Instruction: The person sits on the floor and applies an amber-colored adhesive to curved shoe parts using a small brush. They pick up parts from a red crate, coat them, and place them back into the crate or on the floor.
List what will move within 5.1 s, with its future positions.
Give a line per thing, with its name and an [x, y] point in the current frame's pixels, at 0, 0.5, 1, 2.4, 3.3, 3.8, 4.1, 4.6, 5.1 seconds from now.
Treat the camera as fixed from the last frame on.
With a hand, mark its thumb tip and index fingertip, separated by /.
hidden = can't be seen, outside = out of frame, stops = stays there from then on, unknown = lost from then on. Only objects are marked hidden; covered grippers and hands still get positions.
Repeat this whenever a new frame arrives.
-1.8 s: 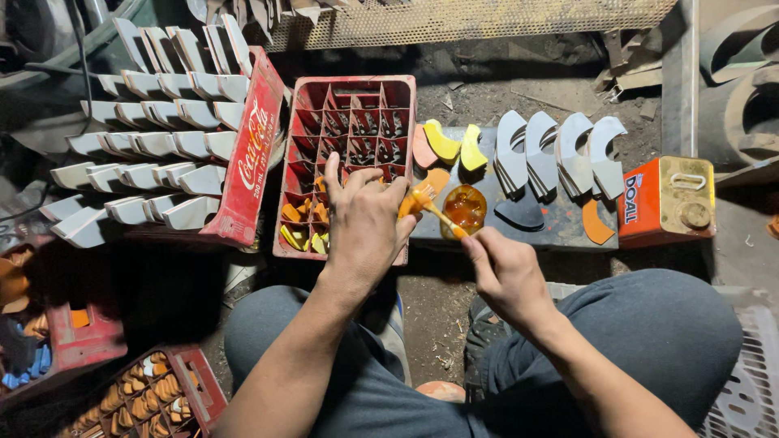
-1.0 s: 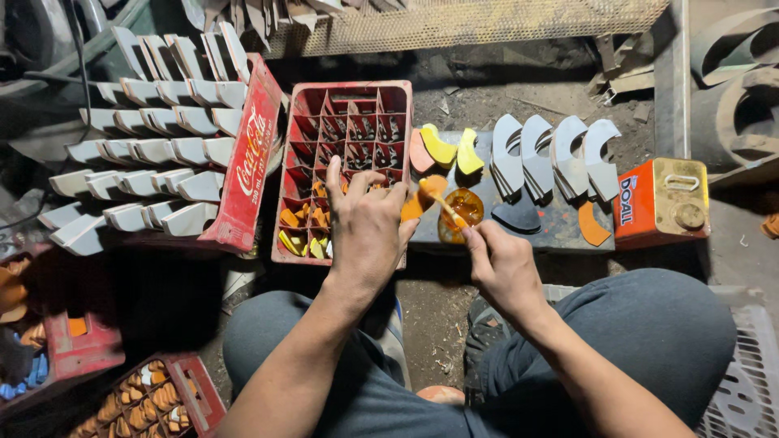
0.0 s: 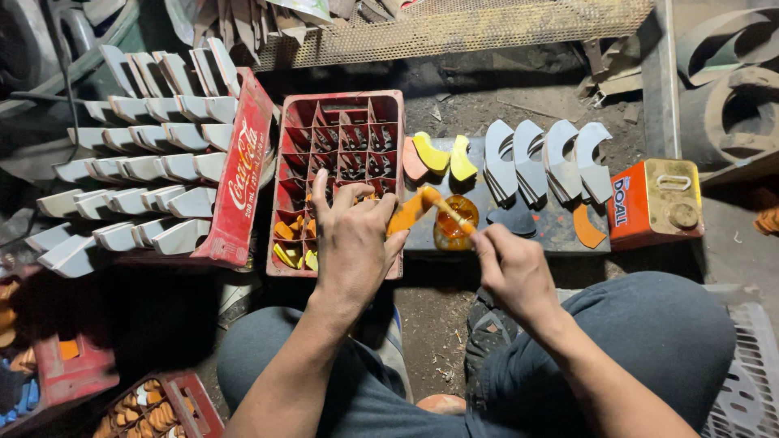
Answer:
glue-covered toothbrush: [461, 221] [465, 215] [458, 222] [466, 217] [462, 243] [476, 225] [476, 235] [493, 219] [471, 234]
orange curved shoe part: [408, 214] [412, 211] [409, 216] [409, 212] [426, 235] [424, 241] [426, 240] [424, 235] [427, 241]
left hand: [404, 237]/[394, 207] [406, 238]/[397, 206] [405, 239]/[398, 203] [403, 237]/[396, 199] [433, 266]/[452, 247] [401, 248]/[449, 248] [404, 245]/[448, 252] [401, 243]/[448, 242] [404, 249]/[449, 249]
right hand: [477, 233]/[485, 242] [478, 231]/[483, 240] [472, 233]/[479, 242] [481, 227]/[490, 234] [485, 253]/[482, 254] [498, 240]/[500, 242] [494, 245]/[496, 247] [508, 235]/[506, 236] [495, 245]/[495, 244]

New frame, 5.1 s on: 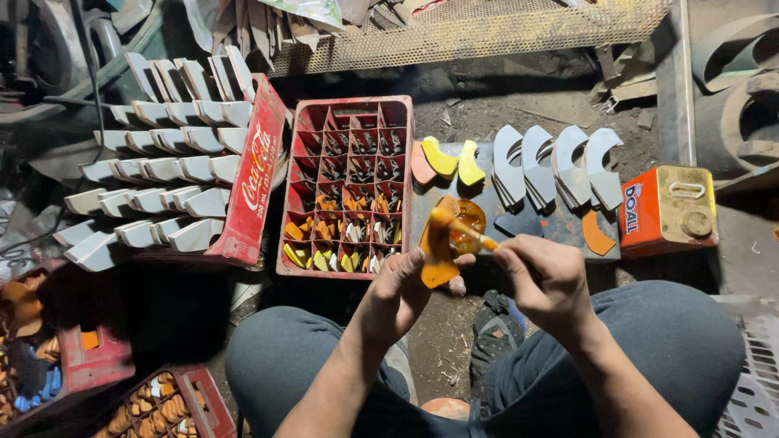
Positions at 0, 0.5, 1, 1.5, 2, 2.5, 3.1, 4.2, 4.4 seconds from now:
glue-covered toothbrush: [480, 238] [504, 214] [495, 228] [590, 180] [523, 203] [473, 231] [477, 230] [473, 218] [494, 207]
orange curved shoe part: [436, 245] [436, 240] [430, 237] [452, 242] [463, 243] [417, 223] [435, 229] [382, 220] [327, 192]
left hand: [413, 251]/[457, 253] [414, 251]/[459, 254] [405, 247]/[451, 249] [461, 273]/[444, 239] [464, 281]/[456, 245] [414, 243]/[426, 223] [420, 265]/[434, 218] [375, 220]/[370, 207] [343, 202]/[331, 185]
right hand: [503, 249]/[503, 249] [517, 233]/[516, 236] [513, 242]/[513, 246] [582, 195]/[594, 207] [504, 245]/[490, 222] [451, 275]/[453, 230] [458, 274]/[450, 238] [460, 274]/[445, 219] [471, 259]/[458, 218]

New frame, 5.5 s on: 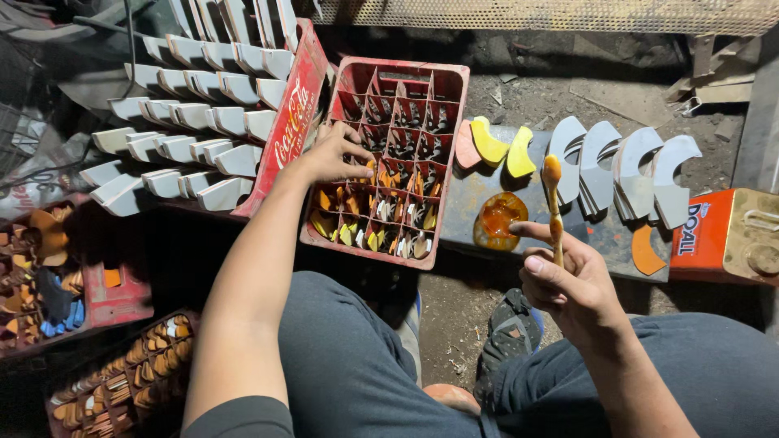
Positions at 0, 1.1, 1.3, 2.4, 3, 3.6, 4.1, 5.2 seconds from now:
glue-covered toothbrush: [555, 217] [527, 224] [525, 223] outside outside outside [771, 285] [747, 331]
black curved shoe part: [567, 224] [567, 224] [567, 224] [567, 224] [567, 224] [554, 223] [746, 265] [729, 302]
left hand: [374, 179]/[374, 160] [369, 185]/[371, 159] [367, 184]/[367, 165] [468, 179]/[474, 152] [537, 225]/[541, 223] [538, 240]/[545, 225] [680, 274]/[679, 274] [682, 314]/[683, 310]
right hand: [532, 264]/[514, 231] [515, 270]/[502, 247] [512, 271]/[500, 248] outside/[753, 222] outside/[747, 245] outside/[745, 240] [709, 285]/[717, 278] [694, 325]/[694, 347]

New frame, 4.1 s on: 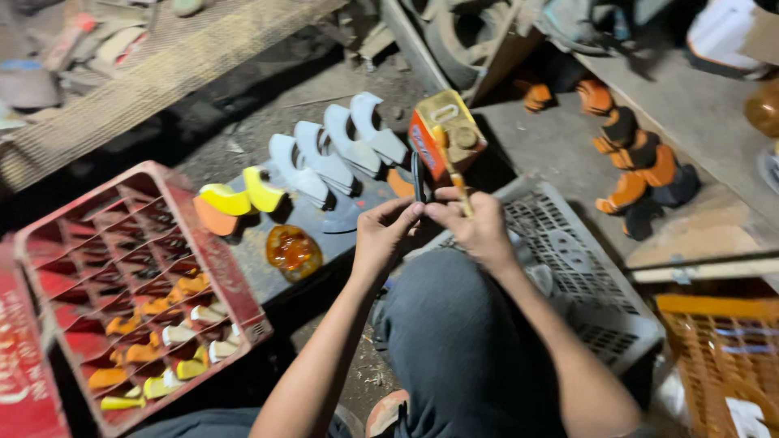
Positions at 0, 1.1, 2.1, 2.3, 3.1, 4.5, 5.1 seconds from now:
glue-covered toothbrush: [455, 174] [486, 205] [526, 211] [568, 219] [536, 195] [304, 209] [316, 195]
black curved shoe part: [420, 180] [447, 201] [485, 211] [509, 207] [466, 191] [232, 245] [240, 257]
left hand: [417, 204]/[422, 201] [450, 224]/[452, 218] [390, 212]/[403, 208] [394, 217]/[403, 211] [436, 222]/[441, 212] [271, 257]/[256, 230] [271, 273]/[249, 255]
right hand: [427, 203]/[433, 192] [460, 226]/[473, 239] [496, 225]/[514, 239] [521, 228]/[535, 246] [490, 210]/[512, 230] [291, 249]/[300, 267] [300, 230]/[291, 247]

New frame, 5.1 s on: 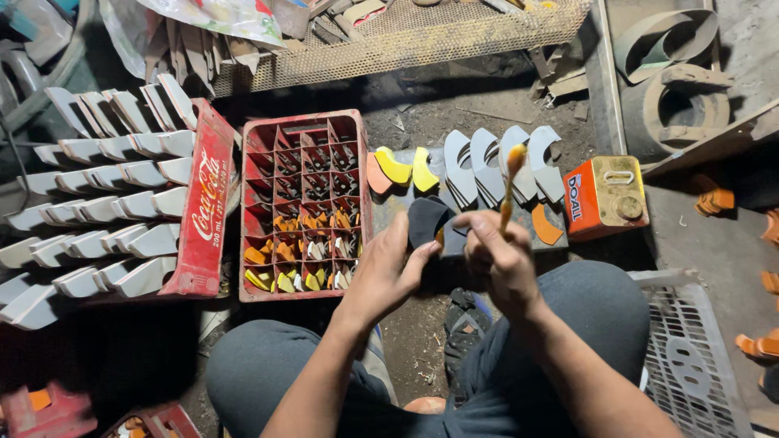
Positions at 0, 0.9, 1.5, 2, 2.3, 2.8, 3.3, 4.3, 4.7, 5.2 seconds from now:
glue-covered toothbrush: [508, 201] [470, 208] [518, 198] [510, 196] [504, 138] [444, 229] [442, 233] [470, 203] [452, 229] [457, 237]
black curved shoe part: [427, 221] [451, 239] [469, 244] [466, 248] [403, 196] [382, 201] [399, 208] [385, 195] [387, 194] [378, 196]
left hand: [433, 245]/[420, 222] [444, 262]/[438, 222] [429, 255]/[450, 266] [433, 258]/[457, 278] [392, 233]/[411, 233] [376, 223]/[397, 226] [392, 229]/[408, 231] [374, 221]/[396, 216] [380, 221]/[400, 214] [379, 229]/[369, 206]
right hand: [479, 223]/[461, 232] [475, 229]/[470, 210] [498, 223]/[485, 217] [491, 217]/[478, 213] [503, 171]/[500, 178] [449, 235]/[452, 229] [448, 247]/[450, 238] [482, 234]/[481, 224] [459, 243]/[459, 232] [460, 242]/[461, 228]

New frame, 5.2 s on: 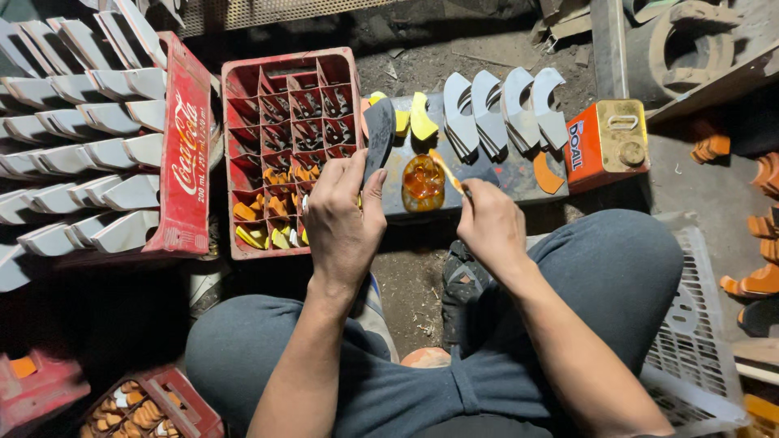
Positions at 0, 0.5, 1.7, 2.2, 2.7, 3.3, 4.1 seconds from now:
glue-covered toothbrush: [459, 186] [561, 88] [439, 188] [451, 166] [446, 172] [461, 156] [456, 161]
black curved shoe part: [379, 136] [392, 146] [402, 146] [391, 148] [391, 147] [400, 155] [404, 159]
left hand: [380, 174]/[369, 148] [383, 182]/[372, 155] [382, 185]/[376, 153] [378, 185]/[369, 156] [378, 185]/[370, 152] [379, 189]/[375, 154] [377, 192]/[378, 154]
right hand: [462, 191]/[462, 177] [586, 123]/[587, 97] [470, 203]/[463, 189] [475, 191]/[468, 172] [478, 190]/[471, 173] [480, 179]/[475, 163] [480, 182]/[477, 165]

